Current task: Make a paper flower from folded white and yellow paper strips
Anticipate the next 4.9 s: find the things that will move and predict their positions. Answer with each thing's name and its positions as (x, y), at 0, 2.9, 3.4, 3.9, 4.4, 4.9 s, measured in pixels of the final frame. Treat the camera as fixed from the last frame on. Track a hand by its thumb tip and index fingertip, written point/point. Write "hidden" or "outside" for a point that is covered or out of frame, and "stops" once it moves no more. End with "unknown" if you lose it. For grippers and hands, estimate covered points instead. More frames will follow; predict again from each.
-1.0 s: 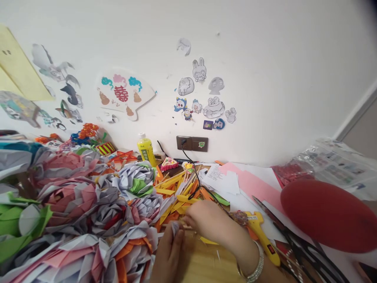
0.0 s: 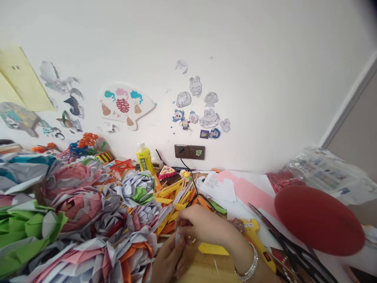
stack of folded white paper strips: (178, 235) (189, 233) (192, 238) (194, 244) (194, 263) (193, 266)

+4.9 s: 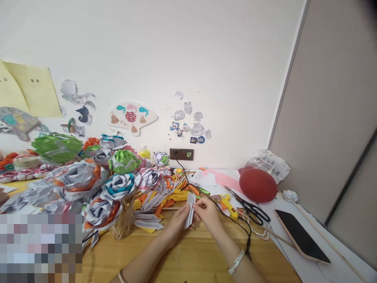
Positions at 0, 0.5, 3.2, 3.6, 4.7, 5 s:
stack of folded white paper strips: (189, 211) (192, 216) hidden (181, 212) (183, 209) (182, 206)
folded white paper strip: hidden hidden (155, 198) (191, 201) (187, 199) hidden
left hand: (191, 205)/(196, 213) (193, 208)/(198, 218) (190, 210)/(190, 213) (185, 201)/(188, 207) (186, 201)/(187, 201) (185, 202)/(186, 200)
right hand: (192, 203)/(196, 209) (196, 202)/(192, 197) (161, 200)/(160, 200) (194, 200)/(192, 197) (189, 203)/(185, 197) (187, 205)/(181, 199)

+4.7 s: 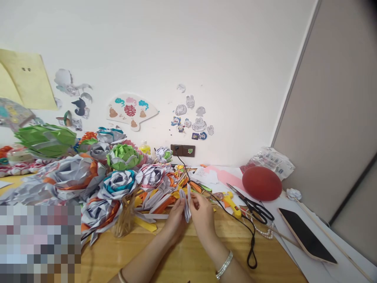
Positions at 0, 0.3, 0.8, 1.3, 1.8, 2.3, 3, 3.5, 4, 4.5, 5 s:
stack of folded white paper strips: (186, 207) (185, 204) (186, 204) (186, 204) (183, 201) (182, 205) (182, 211) (180, 200) (187, 210) (188, 215) (189, 216)
left hand: (188, 199)/(189, 198) (188, 200)/(188, 197) (188, 200)/(188, 198) (190, 200)/(190, 197) (187, 200)/(188, 199) (185, 206)/(185, 208) (185, 198)/(185, 203) (185, 200)/(186, 201) (189, 201)/(191, 204) (192, 202)/(193, 210) (192, 202)/(194, 210)
right hand: (192, 200)/(187, 195) (190, 203)/(184, 197) (190, 202)/(184, 198) (192, 204)/(185, 200) (187, 207)/(183, 200) (172, 205)/(166, 203) (189, 190)/(186, 192) (187, 207)/(181, 208) (188, 206)/(187, 190) (187, 240)/(187, 197) (188, 241)/(187, 197)

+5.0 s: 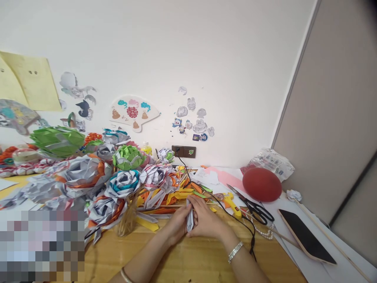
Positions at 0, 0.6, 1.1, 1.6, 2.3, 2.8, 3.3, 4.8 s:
stack of folded white paper strips: (190, 216) (187, 218) (189, 209) (185, 215) (185, 213) hidden hidden (183, 213)
left hand: (193, 202)/(195, 211) (192, 202)/(192, 214) (191, 207)/(192, 210) (188, 201)/(188, 208) (188, 201)/(189, 205) unknown
right hand: (188, 240)/(188, 197) (186, 240)/(186, 198) (150, 213)/(152, 211) (186, 188)/(181, 187) (189, 211)/(183, 212) unknown

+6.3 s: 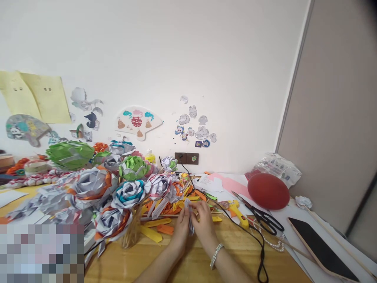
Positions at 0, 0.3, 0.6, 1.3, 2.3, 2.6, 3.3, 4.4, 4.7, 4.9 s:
stack of folded white paper strips: (190, 217) (190, 217) (191, 218) (195, 211) (198, 212) (201, 212) (202, 214) (208, 215) (213, 219) (214, 218)
right hand: (194, 212)/(188, 206) (193, 213)/(187, 200) (196, 212)/(190, 201) (198, 208)/(196, 205) (198, 207)/(200, 208) (200, 206)/(201, 209) (208, 199)/(202, 205) (219, 194)/(212, 210) (223, 191)/(218, 210) (224, 190)/(220, 209)

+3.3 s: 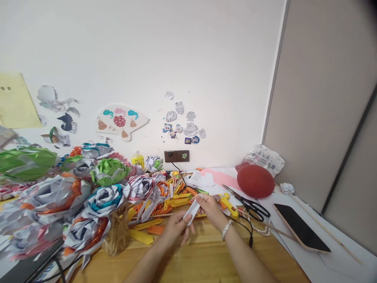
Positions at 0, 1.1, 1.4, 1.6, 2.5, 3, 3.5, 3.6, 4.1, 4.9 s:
stack of folded white paper strips: (192, 211) (199, 211) (203, 214) (204, 214) (197, 210) (194, 215) (193, 212) (193, 212) (193, 212) (185, 226)
left hand: (193, 214)/(195, 225) (190, 225)/(196, 220) (192, 231)/(197, 228) (193, 236)/(199, 226) (196, 212)/(199, 217) (198, 217)/(199, 220) (194, 217)/(198, 211) (195, 215)/(198, 210) (192, 212)/(192, 216) (193, 219)/(191, 226)
right hand: (197, 195)/(192, 202) (208, 190)/(202, 206) (212, 186)/(208, 205) (213, 185)/(209, 204) (199, 199)/(200, 200) (196, 208)/(194, 206) (196, 208)/(195, 208) (195, 207)/(194, 208) (192, 205)/(196, 208) (187, 209)/(186, 212)

